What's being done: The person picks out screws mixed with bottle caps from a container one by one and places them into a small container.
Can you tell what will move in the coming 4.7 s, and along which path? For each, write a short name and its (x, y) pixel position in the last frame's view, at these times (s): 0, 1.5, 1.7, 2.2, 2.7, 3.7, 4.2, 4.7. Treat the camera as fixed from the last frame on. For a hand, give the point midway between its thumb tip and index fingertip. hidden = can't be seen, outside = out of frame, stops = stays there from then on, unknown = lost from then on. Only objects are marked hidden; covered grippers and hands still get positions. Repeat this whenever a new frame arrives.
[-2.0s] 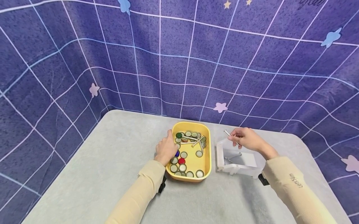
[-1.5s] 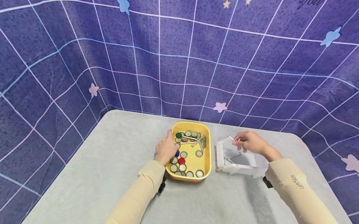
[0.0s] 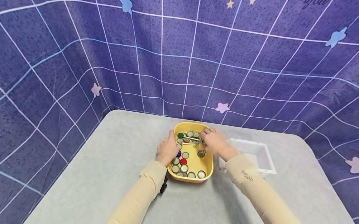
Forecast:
long silver screw: (199, 142) (194, 148) (194, 148) (192, 146) (198, 139) (217, 131) (230, 136) (239, 141)
right hand: (198, 142) (192, 151) (190, 152) (187, 150) (192, 143) (210, 131) (224, 136) (233, 141)

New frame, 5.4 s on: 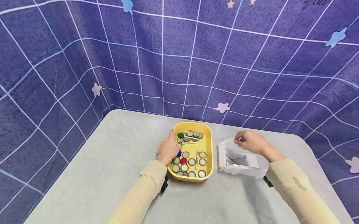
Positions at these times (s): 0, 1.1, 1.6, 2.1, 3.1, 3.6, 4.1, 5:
long silver screw: (197, 160) (197, 160) (195, 163) (195, 160) (194, 153) (193, 146) (199, 140) (211, 135)
right hand: (231, 142) (195, 157) (195, 162) (195, 163) (189, 155) (188, 149) (193, 143) (204, 135)

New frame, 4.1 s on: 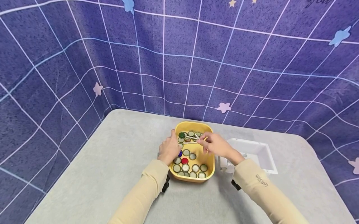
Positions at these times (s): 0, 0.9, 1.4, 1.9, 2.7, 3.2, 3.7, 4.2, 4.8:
long silver screw: (200, 140) (212, 135) (231, 135) (242, 144) (237, 157) stops
right hand: (194, 143) (205, 135) (225, 135) (236, 146) (228, 142) (209, 133) (196, 136) (193, 147) (196, 146)

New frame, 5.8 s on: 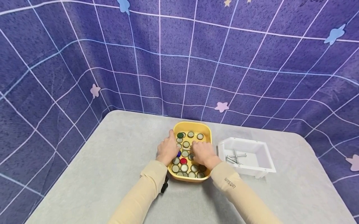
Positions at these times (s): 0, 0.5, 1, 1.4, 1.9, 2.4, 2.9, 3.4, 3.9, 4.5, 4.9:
long silver screw: (193, 146) (192, 145) (192, 142) (196, 138) (202, 131) (219, 126) (236, 130) (244, 150) (239, 159) stops
right hand: (190, 154) (189, 151) (188, 145) (191, 139) (197, 133) (214, 128) (232, 133) (239, 148) (229, 141) (204, 139) (187, 149)

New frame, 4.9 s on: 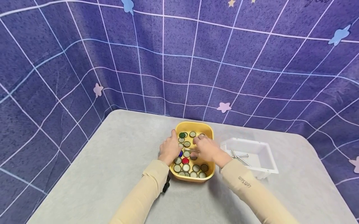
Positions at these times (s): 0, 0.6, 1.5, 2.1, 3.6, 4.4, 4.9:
long silver screw: (191, 150) (191, 152) (193, 154) (192, 153) (198, 143) (223, 129) (236, 135)
right hand: (189, 149) (189, 155) (189, 157) (188, 159) (191, 143) (216, 132) (230, 137)

